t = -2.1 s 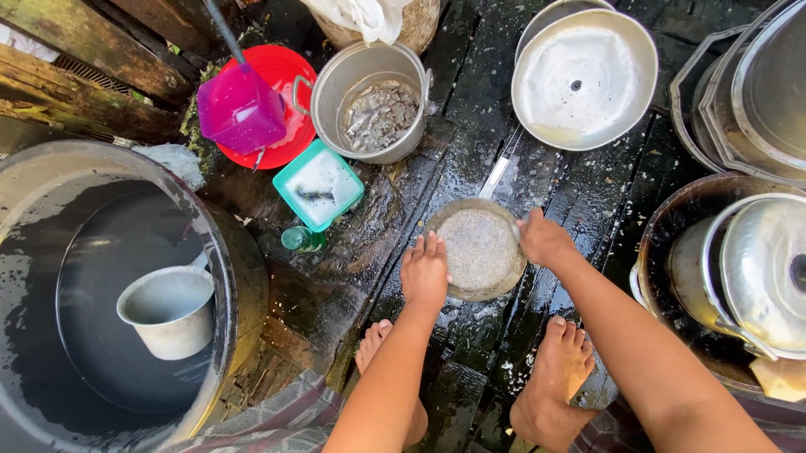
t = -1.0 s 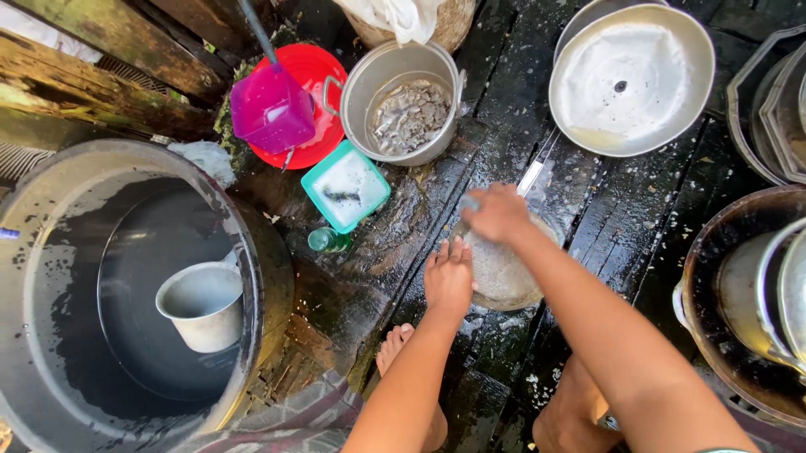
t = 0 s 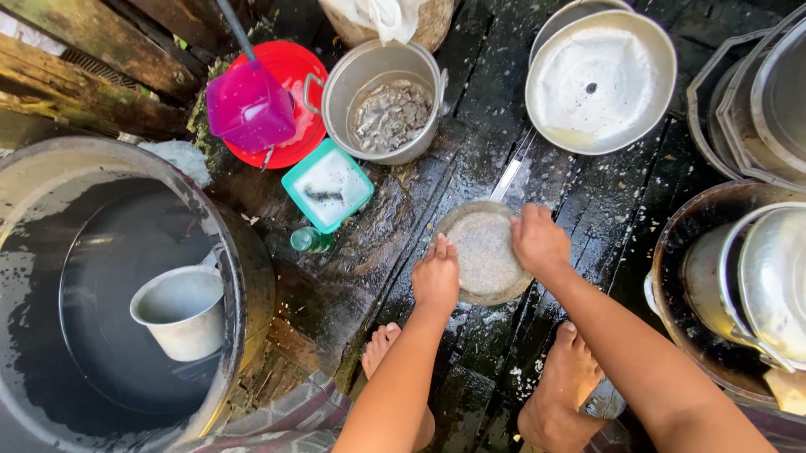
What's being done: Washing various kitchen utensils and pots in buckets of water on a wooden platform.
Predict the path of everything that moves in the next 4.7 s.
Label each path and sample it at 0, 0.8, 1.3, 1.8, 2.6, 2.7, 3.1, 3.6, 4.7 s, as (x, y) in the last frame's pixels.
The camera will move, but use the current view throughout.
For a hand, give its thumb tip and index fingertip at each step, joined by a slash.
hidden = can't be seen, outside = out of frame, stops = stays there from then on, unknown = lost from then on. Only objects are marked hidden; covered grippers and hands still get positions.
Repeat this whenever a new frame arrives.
green scouring pad: hidden (474, 279) (468, 304) (528, 257) (493, 223) (480, 250) (489, 231) (482, 229) hidden
right hand: (517, 215)/(528, 213) (497, 300)/(475, 297) (492, 327)/(485, 325) (550, 273)/(539, 271) (504, 255)/(492, 241) (487, 277)/(483, 264) (496, 228)/(505, 212) (477, 244)/(476, 231) (497, 236)/(501, 228)

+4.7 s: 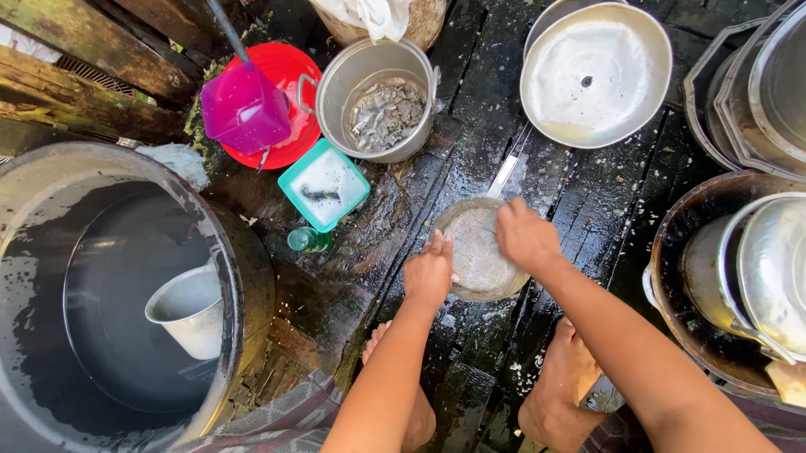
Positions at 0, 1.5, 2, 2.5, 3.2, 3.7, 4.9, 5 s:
dull grey metal lid: (481, 249) (483, 249) (483, 251) (484, 249) (484, 250) (486, 247) (476, 217) (471, 197)
green scouring pad: hidden hidden hidden (479, 205) (321, 178) stops
left hand: (449, 266)/(445, 239) (452, 274)/(446, 240) (453, 274)/(446, 240) (452, 268)/(444, 236) (450, 265)/(446, 237) (451, 265)/(447, 237) (429, 211)/(438, 209) (424, 207)/(431, 203)
right hand: (495, 232)/(499, 223) (473, 260)/(475, 246) (482, 230)/(487, 219) (476, 206)/(486, 198) (451, 178)/(446, 169) (519, 211)/(531, 218) (466, 271)/(466, 246) (476, 264)/(479, 235)

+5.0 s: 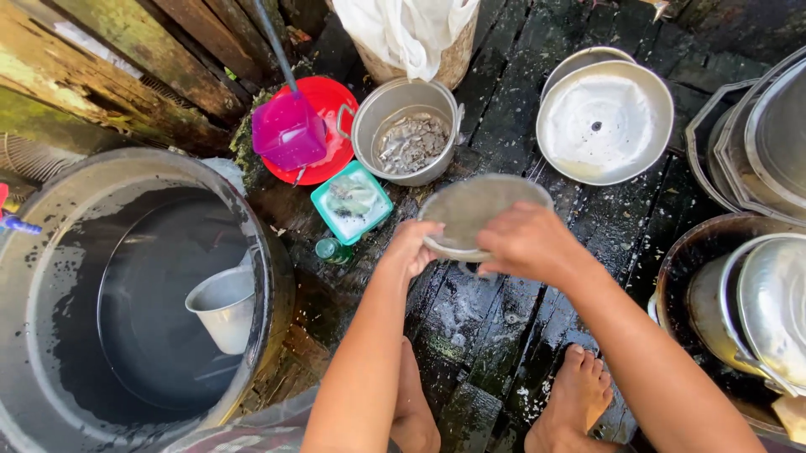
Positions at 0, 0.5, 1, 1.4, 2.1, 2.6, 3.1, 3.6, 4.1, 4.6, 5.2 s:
dull grey metal lid: (484, 216) (480, 176) (381, 149) (387, 119) stops
shiny aluminium lid: (603, 123) (603, 123) (603, 123) (603, 123) (603, 123) (603, 123) (603, 123) (603, 123) (607, 106) (591, 113) (484, 243)
left hand: (440, 224)/(445, 222) (431, 187)/(430, 168) (339, 179)/(340, 180) (342, 143)/(344, 150) (344, 141)/(343, 154) (348, 142)/(336, 150) (350, 184)/(348, 191) (421, 245)/(406, 252) (487, 255)/(482, 249) (499, 201)/(494, 210) (459, 239)/(444, 224)
right hand: (488, 274)/(491, 247) (528, 184)/(529, 175) (412, 155)/(413, 153) (408, 127)/(414, 138) (412, 124)/(434, 142) (422, 118)/(445, 141) (459, 199)/(466, 201) (594, 172)/(578, 184) (598, 162)/(589, 169) (627, 176)/(630, 186) (518, 291)/(528, 308)

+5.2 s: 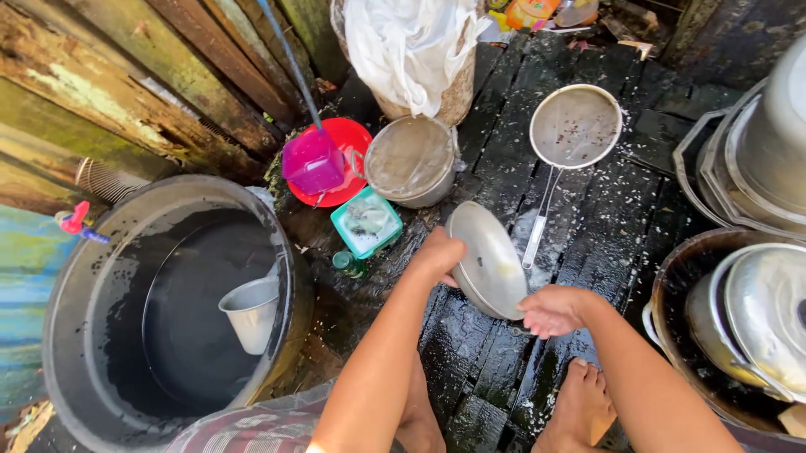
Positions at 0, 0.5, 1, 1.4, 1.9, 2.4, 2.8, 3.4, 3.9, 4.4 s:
shiny aluminium lid: (487, 260) (482, 271) (462, 250) (462, 250) (462, 250) (462, 250) (462, 250) (462, 250) (475, 265) (498, 266)
grey plastic water dipper: (251, 313) (251, 313) (251, 313) (251, 313) (274, 311) (220, 277) (228, 287) (232, 223) (433, 218) (450, 218)
left hand: (460, 249)/(449, 239) (449, 278)/(441, 261) (369, 229)/(364, 223) (233, 279)/(228, 266) (278, 279)/(279, 271) (205, 292)/(195, 293) (234, 299)/(194, 293) (220, 259)/(214, 232) (409, 233)/(400, 182) (429, 242)/(439, 192)
right hand: (520, 308)/(530, 324) (536, 293)/(539, 303) (395, 228)/(405, 216) (236, 263)/(219, 231) (246, 256)/(235, 237) (235, 266)/(222, 249) (235, 266)/(226, 248) (330, 241)/(328, 209) (473, 262)/(482, 256) (462, 269)/(463, 260)

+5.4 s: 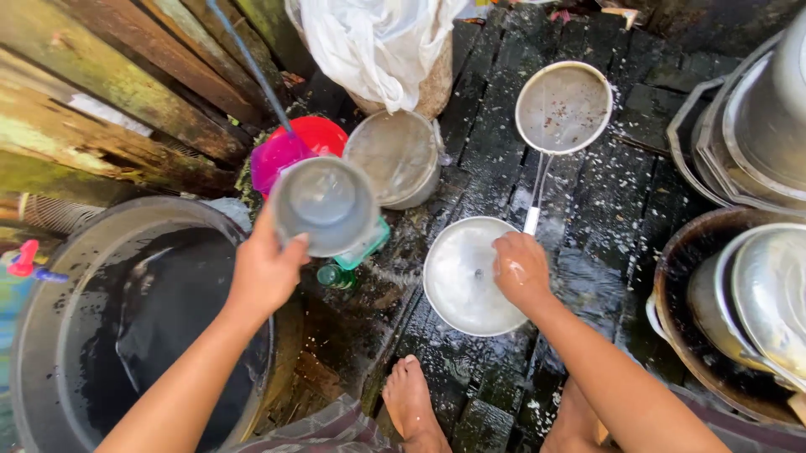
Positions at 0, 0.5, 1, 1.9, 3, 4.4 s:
shiny aluminium lid: (479, 276) (472, 217) (485, 244) (498, 260) (460, 296) (463, 298)
green scouring pad: (340, 221) (340, 221) (340, 221) (340, 221) (335, 225) (457, 260)
grey plastic water dipper: (322, 206) (116, 358) (160, 367) (213, 277) stops
left hand: (304, 241)/(282, 192) (148, 376)/(120, 372) (199, 332)/(176, 325) (452, 252)/(448, 265) (421, 316)/(424, 306) (420, 319)/(423, 300)
right hand: (498, 259)/(495, 250) (501, 211)/(517, 204) (507, 241)/(519, 211) (542, 284)/(537, 282) (339, 238)/(323, 212) (460, 270)/(458, 255)

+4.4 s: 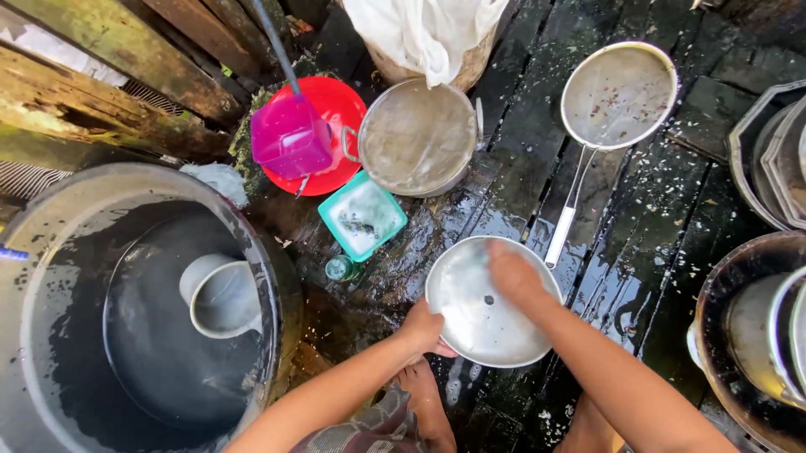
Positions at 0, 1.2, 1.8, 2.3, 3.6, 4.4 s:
shiny aluminium lid: (492, 301) (501, 289) (515, 288) (518, 275) (528, 298) (538, 259)
green scouring pad: (485, 254) (501, 239) (517, 247) (525, 240) (501, 320) (492, 244)
left hand: (444, 321)/(447, 297) (451, 312)/(452, 290) (426, 309)/(415, 299) (457, 279)/(444, 265) (462, 275)/(460, 268) (490, 295)/(459, 276)
right hand: (490, 268)/(489, 250) (503, 248)/(505, 242) (537, 264)/(522, 239) (534, 254)/(535, 229) (515, 327)/(504, 320) (493, 246)/(510, 234)

